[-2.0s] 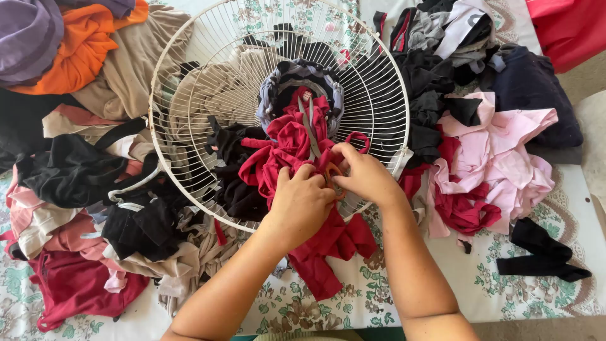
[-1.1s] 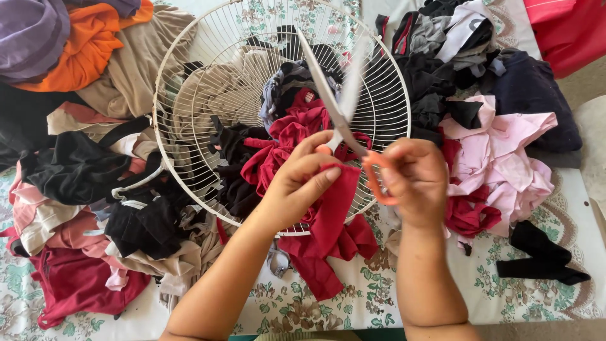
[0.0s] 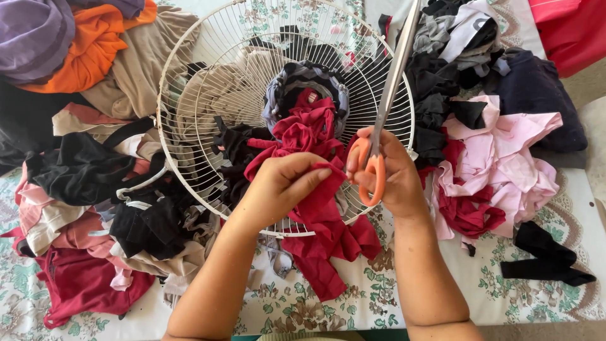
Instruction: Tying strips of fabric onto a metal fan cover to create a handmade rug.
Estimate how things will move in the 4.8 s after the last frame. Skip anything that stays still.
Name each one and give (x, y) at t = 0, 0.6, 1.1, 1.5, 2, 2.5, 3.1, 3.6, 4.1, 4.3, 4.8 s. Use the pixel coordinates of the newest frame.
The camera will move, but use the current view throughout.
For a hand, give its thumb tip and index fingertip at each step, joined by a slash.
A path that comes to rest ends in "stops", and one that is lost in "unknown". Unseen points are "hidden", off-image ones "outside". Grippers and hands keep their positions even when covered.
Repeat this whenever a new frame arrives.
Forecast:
orange-handled scissors: (378, 131) (348, 154) (337, 170) (340, 170) (345, 177) (351, 187) (352, 152) (332, 138) stops
long red fabric strip: (320, 197) (309, 201) (298, 198) (299, 198) (299, 198) (301, 205) (300, 205) (235, 210) (287, 233) (290, 246) (278, 232)
red fabric strip with printed label: (361, 239) (361, 239) (361, 239) (361, 239) (361, 239) (361, 239) (361, 239) (361, 239) (358, 218) (368, 176) (330, 163)
left hand: (324, 175)/(331, 173) (314, 180)/(321, 176) (296, 158)/(301, 159) (299, 160)/(302, 162) (304, 167)/(306, 130) (306, 182)/(318, 168) (302, 183)/(310, 173) (278, 136)/(287, 125) (339, 180)/(352, 172) (361, 213)/(356, 175) (279, 151)/(291, 160)
right hand: (352, 175)/(358, 131) (358, 218)/(354, 153) (357, 220)/(351, 166) (355, 214)/(349, 167) (364, 217)/(356, 180) (371, 225)/(356, 190) (365, 190)/(358, 153) (356, 182)/(355, 171) (373, 222)/(366, 208) (377, 173)/(377, 150) (392, 139)/(396, 121)

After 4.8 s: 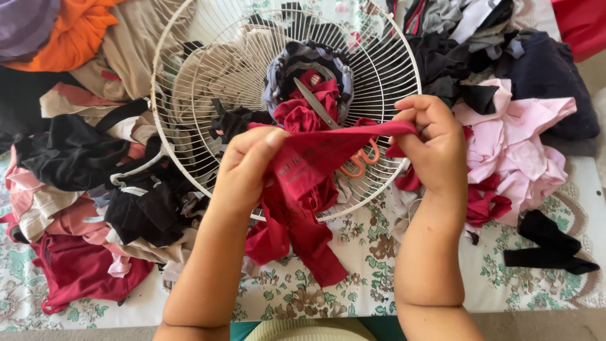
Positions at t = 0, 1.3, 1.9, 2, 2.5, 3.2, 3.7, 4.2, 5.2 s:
orange-handled scissors: (333, 125) (333, 125) (333, 125) (333, 125) (333, 125) (333, 125) (333, 125) (328, 124) (347, 148)
long red fabric strip: (273, 223) hidden (289, 247) (286, 250) (280, 235) (280, 234) (272, 241) (261, 232) (256, 218)
red fabric strip with printed label: (327, 152) (384, 151) (351, 199) (353, 199) (346, 184) (328, 189) (328, 202) (309, 176) (287, 184)
left hand: (274, 137)/(287, 147) (363, 209)/(356, 189) (366, 183)/(349, 159) (357, 177)/(347, 166) (318, 155)/(333, 152) (346, 180)/(345, 169) (347, 194)/(337, 126) (317, 151)/(326, 148) (294, 139)/(295, 124)
right hand: (394, 126)/(399, 107) (418, 139)/(416, 128) (344, 163)/(373, 146) (345, 167)/(369, 144) (368, 146)/(365, 141) (351, 168)/(351, 143) (345, 168)/(342, 162) (333, 149)/(339, 122) (375, 202)/(363, 149)

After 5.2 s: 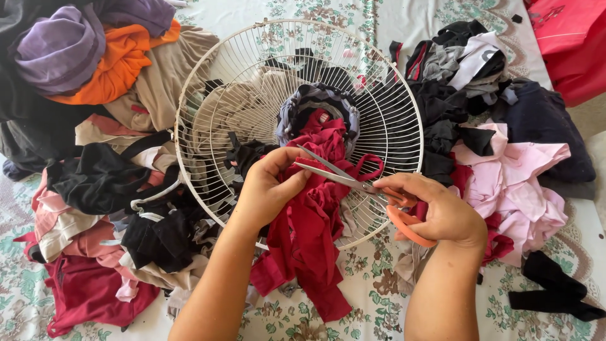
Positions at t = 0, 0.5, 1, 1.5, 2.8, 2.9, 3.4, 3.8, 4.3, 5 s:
orange-handled scissors: (364, 187) (362, 193) (362, 192) (366, 196) (364, 208) (363, 209) (364, 153) (352, 146) stops
long red fabric strip: (275, 251) (276, 254) (277, 254) (275, 255) (273, 263) (272, 263) (274, 246) (276, 261) (274, 255) (283, 265)
red fabric strip with printed label: (311, 223) (312, 226) (313, 227) (311, 227) (311, 235) (312, 238) (300, 218) (316, 217) (342, 203) (347, 213)
left hand: (314, 177)/(315, 162) (314, 181)/(315, 161) (312, 180)/(314, 159) (312, 186)/(316, 166) (326, 203)/(329, 190) (333, 209)/(336, 197) (274, 140)/(275, 130) (333, 173)/(334, 167) (326, 171)/(333, 161) (345, 188)/(344, 183)
right hand: (390, 240)/(378, 187) (389, 244)/(377, 192) (388, 244)/(377, 191) (390, 238)/(379, 199) (401, 242)/(374, 208) (400, 241)/(373, 209) (370, 181)/(368, 158) (358, 184)/(347, 173) (399, 168)/(391, 167) (356, 209)/(349, 184)

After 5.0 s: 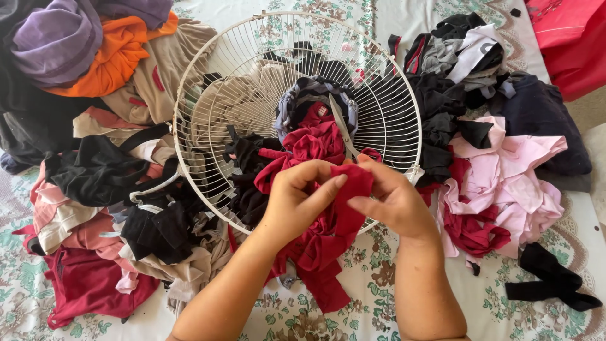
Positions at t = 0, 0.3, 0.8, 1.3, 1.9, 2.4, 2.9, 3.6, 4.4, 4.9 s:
long red fabric strip: (280, 260) (272, 242) (265, 227) (346, 216) (352, 227) (351, 227) (351, 229) stops
red fabric strip with printed label: (345, 208) (327, 185) (299, 158) (334, 159) (335, 204) (348, 178) (358, 182) (358, 179) (354, 180) (287, 255)
left hand: (343, 183)/(342, 178) (291, 151)/(294, 150) (234, 136)/(238, 132) (327, 164)/(326, 149) (345, 179)/(359, 166) (353, 191)/(348, 174) (351, 192)/(352, 188) (358, 187)/(356, 182) (351, 191)/(351, 184) (349, 193)/(350, 164)
right hand: (354, 204)/(347, 179) (351, 222)/(335, 198) (357, 187)/(349, 188) (365, 171)/(362, 164) (346, 178)/(341, 169) (359, 175)/(352, 176) (368, 170)/(365, 177) (370, 169)/(369, 174) (358, 177)/(362, 173) (342, 186)/(347, 181)

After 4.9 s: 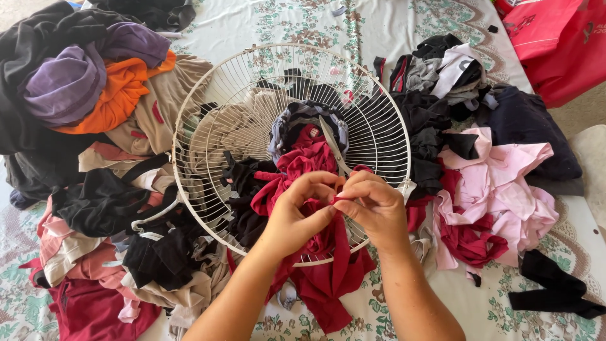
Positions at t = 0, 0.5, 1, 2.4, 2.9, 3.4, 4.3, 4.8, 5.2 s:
orange-handled scissors: (340, 161) (340, 161) (340, 161) (340, 161) (340, 161) (340, 161) (340, 161) (343, 163) (363, 159)
long red fabric strip: (341, 246) (342, 247) (341, 247) (342, 246) (343, 246) (342, 245) (342, 249) (346, 229) (342, 227)
red fabric strip with printed label: (282, 273) (280, 275) (281, 275) (282, 272) (284, 271) (283, 275) (282, 263) (272, 248) (268, 246)
left hand: (340, 209)/(340, 181) (337, 204)/(335, 198) (342, 205)/(338, 201) (330, 202)/(331, 195) (329, 197)/(329, 193) (329, 189)/(331, 188) (311, 183)/(317, 178) (291, 174)/(292, 165) (278, 166)/(278, 156)
right hand: (334, 203)/(338, 198) (339, 202)/(337, 191) (338, 203)/(344, 196) (334, 201)/(338, 191) (335, 196)/(341, 191) (331, 196)/(335, 194) (315, 211)/(311, 212) (348, 194)/(349, 168) (374, 203)/(367, 155)

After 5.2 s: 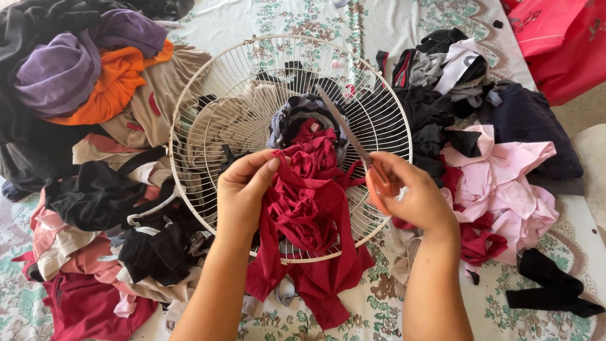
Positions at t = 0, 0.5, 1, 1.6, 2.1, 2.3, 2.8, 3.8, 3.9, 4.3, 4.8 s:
orange-handled scissors: (365, 157) (318, 179) (313, 178) (315, 177) (316, 178) (316, 177) (354, 155) (343, 155) stops
long red fabric strip: (343, 225) (347, 248) (346, 249) (346, 248) (345, 247) (345, 248) (342, 225) (344, 235) (346, 249) stops
red fabric strip with printed label: (268, 244) (269, 246) (270, 245) (269, 246) (267, 246) (267, 246) (266, 245) (282, 235) (287, 235) (309, 236) (321, 242)
left hand: (279, 164)/(278, 154) (272, 161)/(271, 154) (278, 165)/(277, 161) (278, 166)/(279, 163) (276, 166)/(276, 161) (276, 165)/(276, 162) (280, 165)/(280, 160) (262, 166)/(304, 155) (268, 170)/(307, 155) (324, 225)/(322, 183) (327, 224)/(326, 207)
right hand: (374, 201)/(368, 153) (335, 243)/(335, 180) (331, 217)/(329, 175) (335, 212)/(331, 174) (337, 210)/(332, 174) (336, 208)/(332, 173) (357, 185)/(355, 151) (329, 202)/(327, 187) (316, 223)/(312, 199) (344, 202)/(343, 203) (353, 195)/(347, 194)

